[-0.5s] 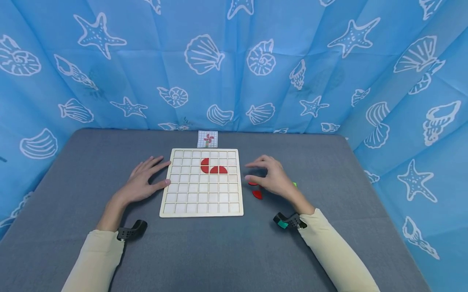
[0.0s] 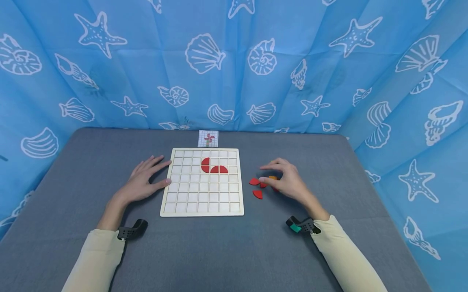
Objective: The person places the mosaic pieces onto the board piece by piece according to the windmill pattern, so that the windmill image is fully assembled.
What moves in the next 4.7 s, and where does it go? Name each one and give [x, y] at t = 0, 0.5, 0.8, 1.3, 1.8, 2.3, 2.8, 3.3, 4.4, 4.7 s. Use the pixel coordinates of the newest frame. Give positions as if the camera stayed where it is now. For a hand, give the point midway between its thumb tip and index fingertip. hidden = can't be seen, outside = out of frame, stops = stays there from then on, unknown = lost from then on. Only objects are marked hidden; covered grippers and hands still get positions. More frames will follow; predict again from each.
red quarter-circle tile: [263, 185] [263, 185] [264, 184] [264, 183] [265, 182] [261, 179] [244, 176] [222, 174] [204, 177] [204, 177]
right hand: [267, 175] [269, 181] [269, 185] [269, 185] [270, 183] [265, 182] [247, 179] [227, 177] [208, 179] [207, 179]

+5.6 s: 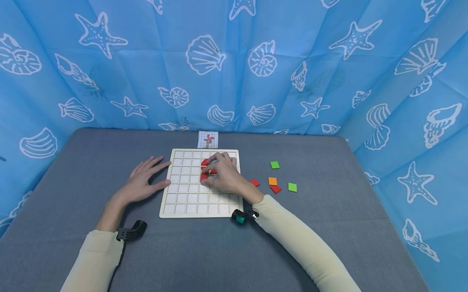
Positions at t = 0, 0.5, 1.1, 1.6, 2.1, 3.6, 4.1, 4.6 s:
right hand: [207, 178] [207, 178] [213, 177] [231, 175] [246, 178] [264, 195] stops

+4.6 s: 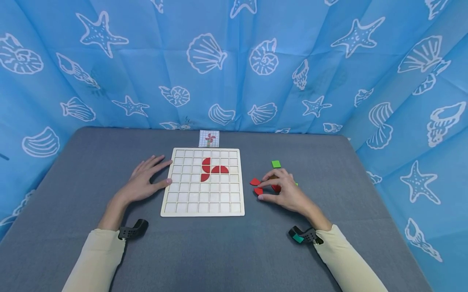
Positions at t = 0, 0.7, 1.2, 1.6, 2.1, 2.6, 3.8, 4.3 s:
red quarter-circle tile: [259, 191] [252, 184] [240, 180] [226, 177] [210, 175] [200, 175] [195, 176] [196, 177]
right hand: [265, 194] [258, 186] [246, 183] [232, 180] [217, 178] [205, 178] [201, 178] [201, 178]

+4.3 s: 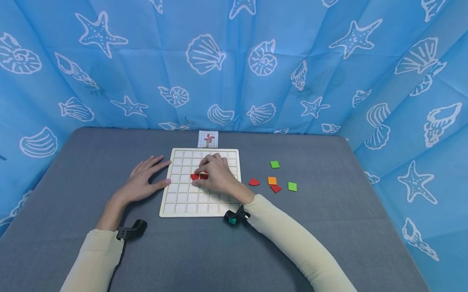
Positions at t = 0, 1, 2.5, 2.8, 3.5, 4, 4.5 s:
right hand: [200, 179] [209, 182] [254, 183] [263, 185] [275, 188] [279, 189] [281, 189]

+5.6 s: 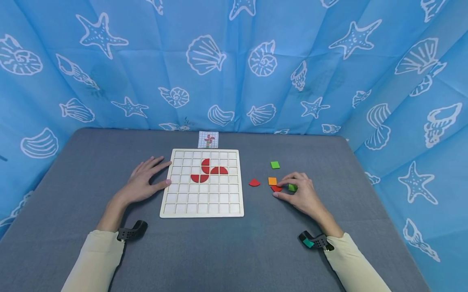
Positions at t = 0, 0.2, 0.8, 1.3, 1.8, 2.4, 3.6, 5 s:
red quarter-circle tile: [276, 189] [276, 189] [276, 189] [278, 189] [274, 188] [265, 185] [235, 182] [218, 178]
right hand: [283, 191] [283, 191] [283, 192] [283, 191] [280, 191] [270, 188] [240, 185] [223, 181]

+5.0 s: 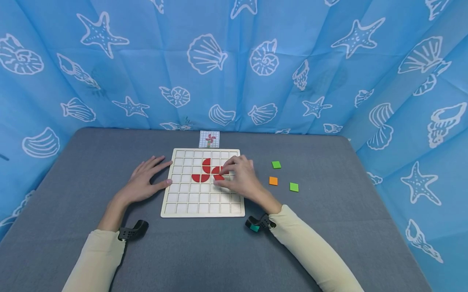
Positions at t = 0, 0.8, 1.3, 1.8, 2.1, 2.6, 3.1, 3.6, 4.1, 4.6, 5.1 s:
right hand: [224, 181] [220, 179] [219, 179] [219, 179] [219, 180] [226, 181] [238, 178] [251, 179] [259, 182] stops

